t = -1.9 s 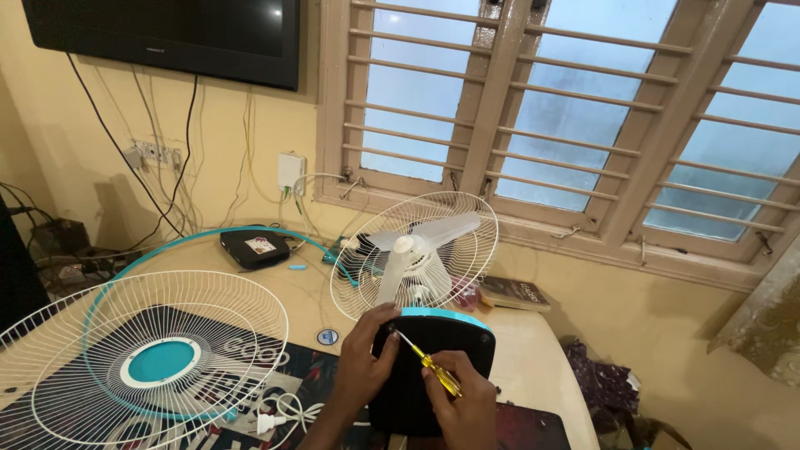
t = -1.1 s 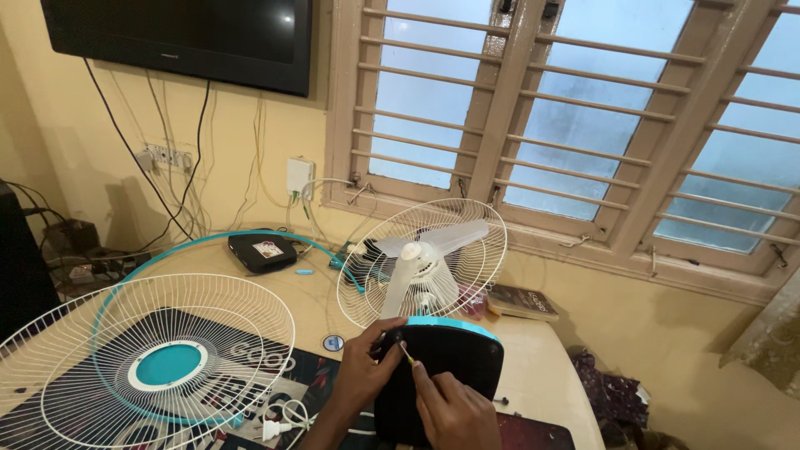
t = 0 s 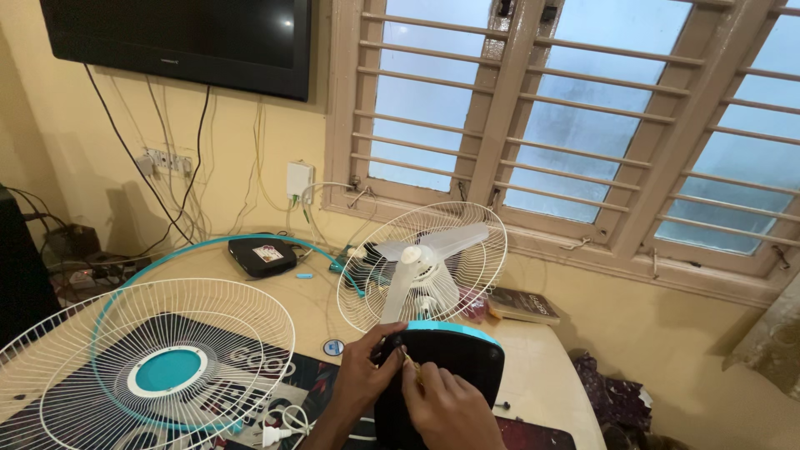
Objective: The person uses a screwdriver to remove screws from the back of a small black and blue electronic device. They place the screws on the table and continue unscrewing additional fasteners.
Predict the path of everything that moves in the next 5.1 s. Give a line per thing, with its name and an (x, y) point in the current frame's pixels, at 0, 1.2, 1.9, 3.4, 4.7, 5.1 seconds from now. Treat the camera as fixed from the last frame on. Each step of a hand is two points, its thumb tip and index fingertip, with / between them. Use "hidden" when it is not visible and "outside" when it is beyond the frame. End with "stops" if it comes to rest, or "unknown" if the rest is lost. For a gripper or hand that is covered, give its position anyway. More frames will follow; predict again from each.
yellow-handled screwdriver: (410, 364) (425, 375) (420, 367) stops
right hand: (420, 389)/(416, 359) (420, 370)/(425, 361) (424, 384)/(425, 361) (415, 379)/(417, 354) (420, 393)/(424, 369) (423, 388)/(419, 364)

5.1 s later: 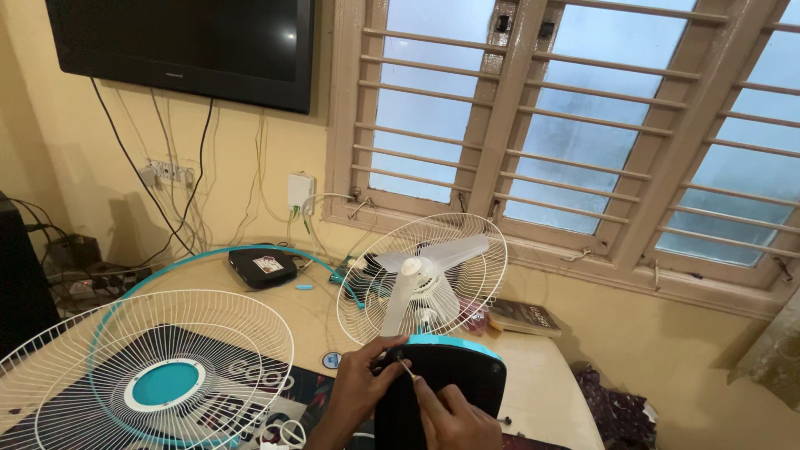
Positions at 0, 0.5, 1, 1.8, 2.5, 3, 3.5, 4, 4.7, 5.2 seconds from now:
right hand: (423, 401)/(419, 377) (429, 403)/(418, 378) (428, 405)/(420, 384) (427, 410)/(418, 374) (431, 406)/(422, 385) (430, 403)/(418, 380) (422, 405)/(413, 379) (412, 404)/(411, 368) (414, 389)/(409, 389) (423, 414)/(422, 377)

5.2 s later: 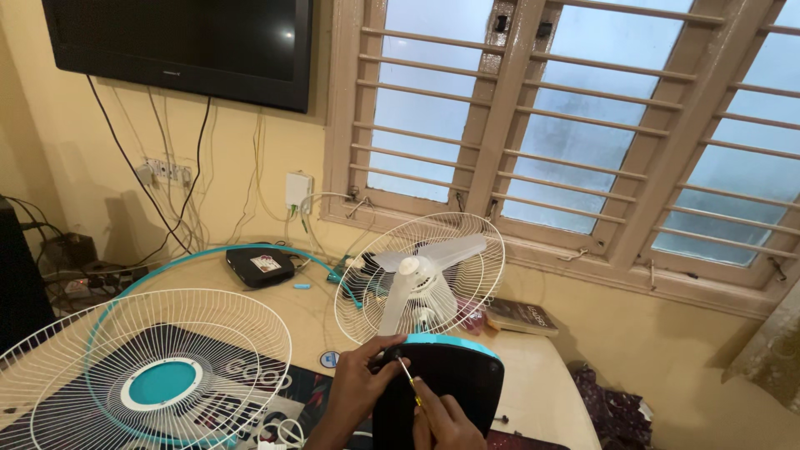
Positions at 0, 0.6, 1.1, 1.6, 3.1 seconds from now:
right hand: (420, 414)/(419, 377) (429, 410)/(417, 382) (425, 410)/(411, 375) (414, 411)/(411, 369) (427, 406)/(430, 402)

